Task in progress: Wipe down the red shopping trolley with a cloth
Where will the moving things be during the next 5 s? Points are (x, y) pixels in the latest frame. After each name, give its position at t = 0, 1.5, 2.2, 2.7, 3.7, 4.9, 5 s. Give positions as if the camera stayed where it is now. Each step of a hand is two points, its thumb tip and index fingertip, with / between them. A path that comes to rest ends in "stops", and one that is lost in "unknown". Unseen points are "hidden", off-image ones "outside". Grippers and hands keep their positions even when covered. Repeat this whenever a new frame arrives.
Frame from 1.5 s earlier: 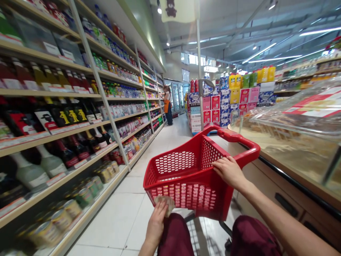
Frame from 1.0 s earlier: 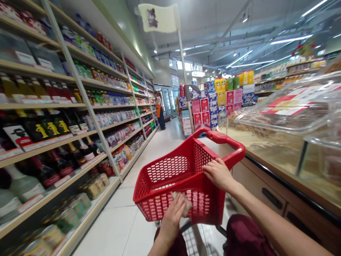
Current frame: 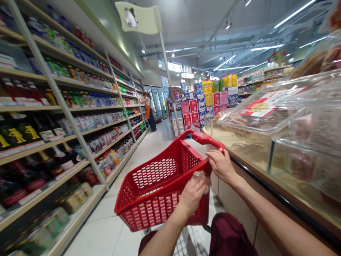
red shopping trolley: (167, 183) (168, 181) (171, 182) (172, 182) (175, 182) (182, 172) (182, 171)
small whitish cloth: (201, 181) (157, 189) (145, 192) (136, 197) (152, 189) (164, 177) (174, 173)
left hand: (201, 189)/(206, 183) (152, 196)/(159, 183) (139, 200)/(147, 186) (132, 204)/(138, 191) (145, 200)/(152, 187) (160, 183)/(165, 173) (168, 181)/(173, 171)
right hand: (211, 157)/(204, 154) (191, 167)/(189, 167) (190, 169)/(188, 168) (191, 170)/(189, 167) (195, 169)/(192, 166) (198, 166)/(195, 162) (198, 165)/(195, 161)

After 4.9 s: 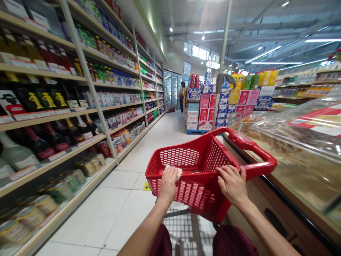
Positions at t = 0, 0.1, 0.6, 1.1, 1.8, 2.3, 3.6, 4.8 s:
red shopping trolley: (198, 175) (198, 173) (198, 166) (196, 164) (194, 162) (193, 162) stops
small whitish cloth: (175, 173) (187, 171) (189, 168) (185, 166) (183, 166) (200, 164) (190, 163) (182, 164)
left hand: (170, 178)/(177, 169) (179, 178)/(186, 169) (182, 174)/(188, 165) (179, 172)/(185, 163) (176, 173)/(183, 164) (190, 171)/(199, 162) (183, 168)/(191, 160) (170, 173)/(172, 163)
right hand: (219, 174)/(216, 168) (220, 173)/(216, 167) (219, 165)/(216, 160) (218, 164)/(214, 159) (218, 165)/(213, 158) (218, 166)/(212, 158) (216, 165)/(211, 157) (173, 172)/(172, 164)

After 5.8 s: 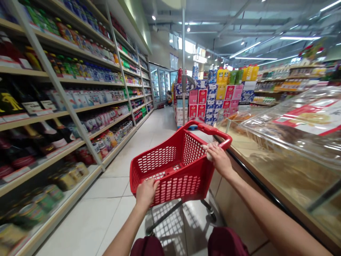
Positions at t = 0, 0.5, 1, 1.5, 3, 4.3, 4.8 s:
red shopping trolley: (175, 166) (176, 166) (183, 161) (184, 158) (181, 155) stops
small whitish cloth: (210, 150) (190, 163) (195, 183) (205, 178) (186, 179) (206, 187) (209, 177)
left hand: (157, 181)/(155, 186) (162, 191)/(160, 182) (171, 192)/(170, 182) (179, 193)/(183, 183) (173, 187)/(179, 179) (174, 190)/(178, 179) (178, 194)/(181, 180)
right hand: (210, 155)/(203, 150) (190, 167)/(184, 163) (202, 185)/(194, 176) (207, 186)/(201, 175) (191, 187)/(183, 178) (213, 197)/(204, 186) (215, 191)/(208, 179)

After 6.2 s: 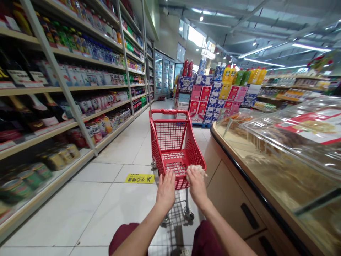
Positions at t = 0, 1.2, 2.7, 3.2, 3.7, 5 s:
small whitish cloth: (197, 171) (194, 171) (189, 172) (188, 171) (195, 170) (197, 169)
left hand: (170, 188)/(174, 173) (164, 190)/(171, 174) (181, 197)/(188, 185) unknown

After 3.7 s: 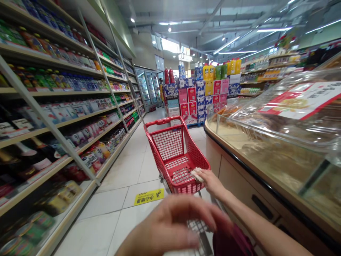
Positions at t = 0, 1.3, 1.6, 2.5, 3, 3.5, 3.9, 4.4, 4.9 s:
small whitish cloth: (198, 175) (199, 173) (190, 179) (200, 177) (205, 171) (199, 177) (196, 173) (188, 177) (190, 175)
right hand: (202, 177)/(195, 172) (200, 180)/(193, 172) (191, 184)/(184, 175) (201, 184)/(193, 174) (205, 182)/(197, 170) (200, 183)/(192, 173) (195, 184)/(189, 176) (192, 183)/(187, 180) (195, 182)/(188, 178)

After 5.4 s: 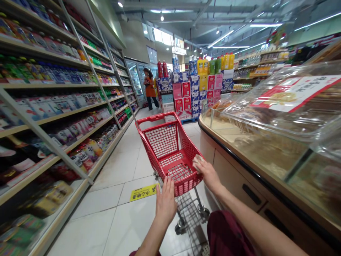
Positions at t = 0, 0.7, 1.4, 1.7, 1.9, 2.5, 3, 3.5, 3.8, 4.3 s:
red shopping trolley: (170, 151) (170, 152) (170, 153) (171, 154) (171, 153) (171, 154) (171, 153) (164, 160) (160, 164) (157, 169)
small whitish cloth: (198, 163) (188, 167) (182, 172) (194, 165) (191, 166) (186, 169) (192, 166) (204, 159) (202, 170) (200, 165)
left hand: (170, 201)/(173, 181) (172, 198)/(173, 181) (172, 198)/(174, 181) (173, 199)/(174, 182) (173, 199)/(174, 182) (171, 194)/(175, 181) (176, 183)/(175, 183) (186, 183)/(185, 173) (172, 179)/(169, 167) (181, 186)/(176, 170)
right hand: (197, 172)/(190, 167) (194, 175)/(187, 171) (190, 179)/(183, 175) (195, 173)/(188, 169) (193, 175)/(187, 171) (194, 175)/(186, 170) (195, 174)/(188, 169) (208, 164)/(201, 160) (209, 177)/(200, 171) (205, 176)/(196, 167)

